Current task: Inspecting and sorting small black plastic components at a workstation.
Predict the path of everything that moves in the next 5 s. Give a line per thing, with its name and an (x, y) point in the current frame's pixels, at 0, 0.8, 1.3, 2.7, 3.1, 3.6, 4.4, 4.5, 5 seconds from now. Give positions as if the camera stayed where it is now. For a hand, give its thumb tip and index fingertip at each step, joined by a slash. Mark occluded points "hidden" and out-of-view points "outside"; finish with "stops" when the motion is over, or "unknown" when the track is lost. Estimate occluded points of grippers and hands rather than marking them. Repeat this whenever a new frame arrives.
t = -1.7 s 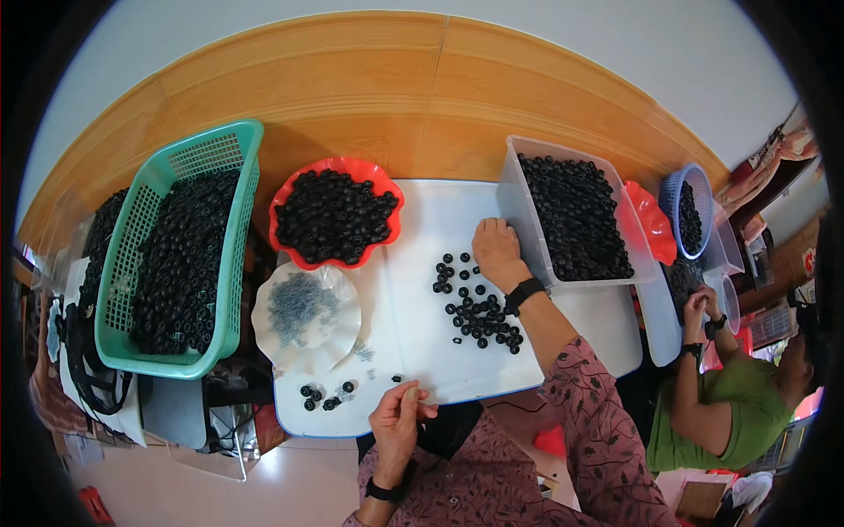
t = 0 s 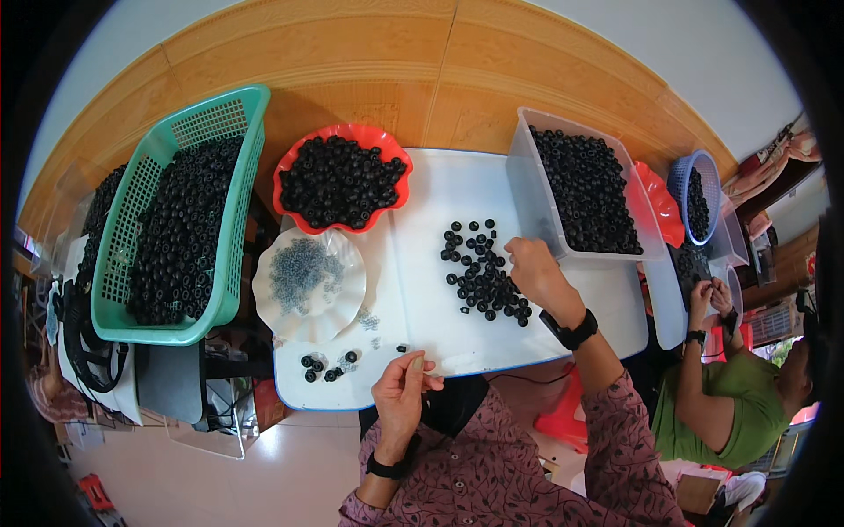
round black plastic shell: hidden hidden hidden (423, 390) (417, 394) (394, 391) (394, 390) (395, 404) (384, 425)
right hand: (519, 262)/(508, 254) (504, 262)/(494, 256) (496, 263)/(494, 257) (435, 386)/(427, 385) (426, 395)/(423, 388) (405, 354)/(401, 347) (394, 341)/(387, 334) (395, 346)/(388, 341) (375, 383)/(371, 376)

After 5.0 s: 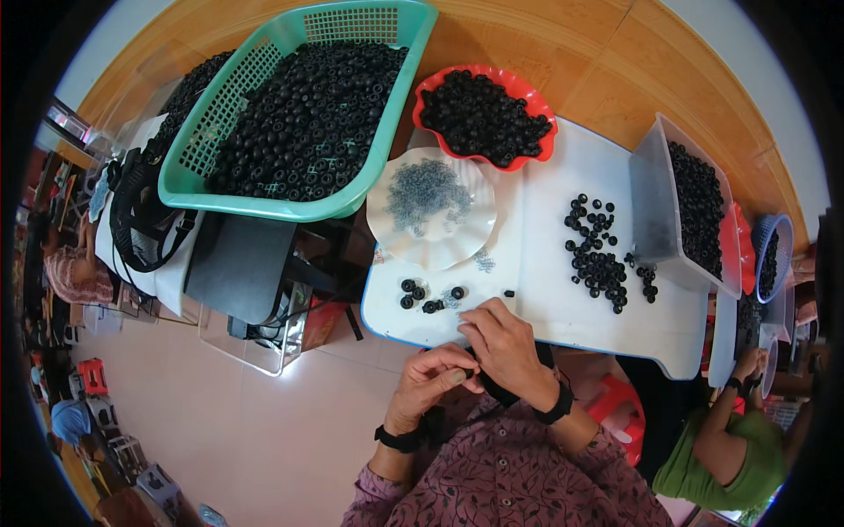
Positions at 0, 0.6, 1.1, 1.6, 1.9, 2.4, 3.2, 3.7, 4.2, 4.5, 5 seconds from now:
round black plastic shell: (468, 374) (464, 352) (479, 353) (491, 361) (483, 359) (429, 350) (453, 349) (492, 344) (508, 336) (514, 335) (527, 333)
small black plastic plunger: (509, 294) (509, 294) (509, 294) (509, 294) (509, 294) (509, 294) (501, 287) (501, 264) stops
small black plastic plunger: hidden hidden hidden hidden hidden hidden hidden hidden (601, 236) (602, 236) (595, 271)
left hand: (462, 372)/(473, 364) (452, 351)/(465, 339) (464, 351)/(475, 338) (483, 358)/(493, 347) (470, 356)/(484, 348) (415, 352)/(426, 336) (442, 347)/(454, 335) (481, 339)/(496, 330) (498, 331)/(511, 323) (504, 331)/(518, 324) (517, 329)/(531, 322)
right hand: (470, 328)/(469, 320) (484, 330)/(488, 322) (497, 358)/(500, 351) (503, 363)/(513, 359) (502, 355)/(505, 356) (472, 350)/(471, 342) (501, 293)/(504, 287) (549, 281)/(549, 273) (611, 247)/(610, 238) (607, 244)/(607, 235) (599, 276)/(599, 272)

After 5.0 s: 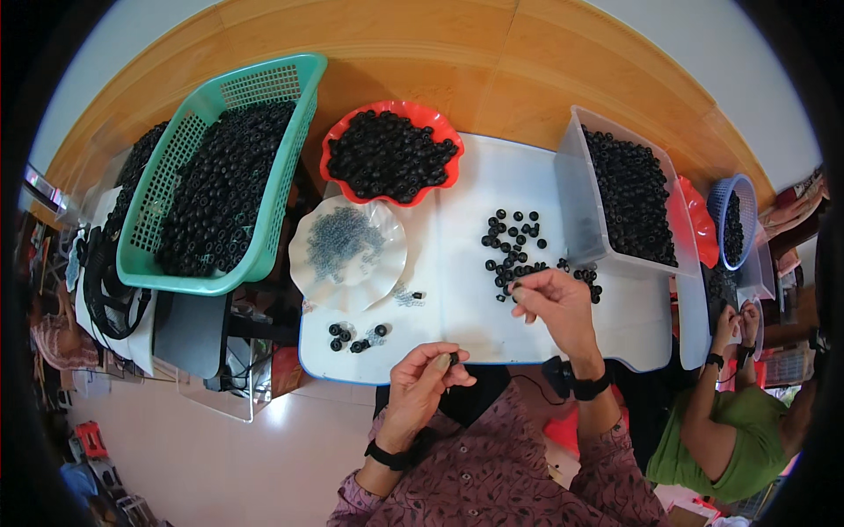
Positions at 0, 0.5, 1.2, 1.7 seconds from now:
round black plastic shell: (452, 358) (457, 361) (458, 372) (457, 376)
small black plastic plunger: (516, 286) (476, 347) (472, 373) (468, 378)
left hand: (441, 356)/(455, 347) (444, 358)/(461, 345) (446, 372)/(460, 357) (447, 378)/(457, 363)
right hand: (520, 290)/(522, 285) (489, 349)/(480, 338) (482, 375)/(483, 347) (478, 380)/(480, 357)

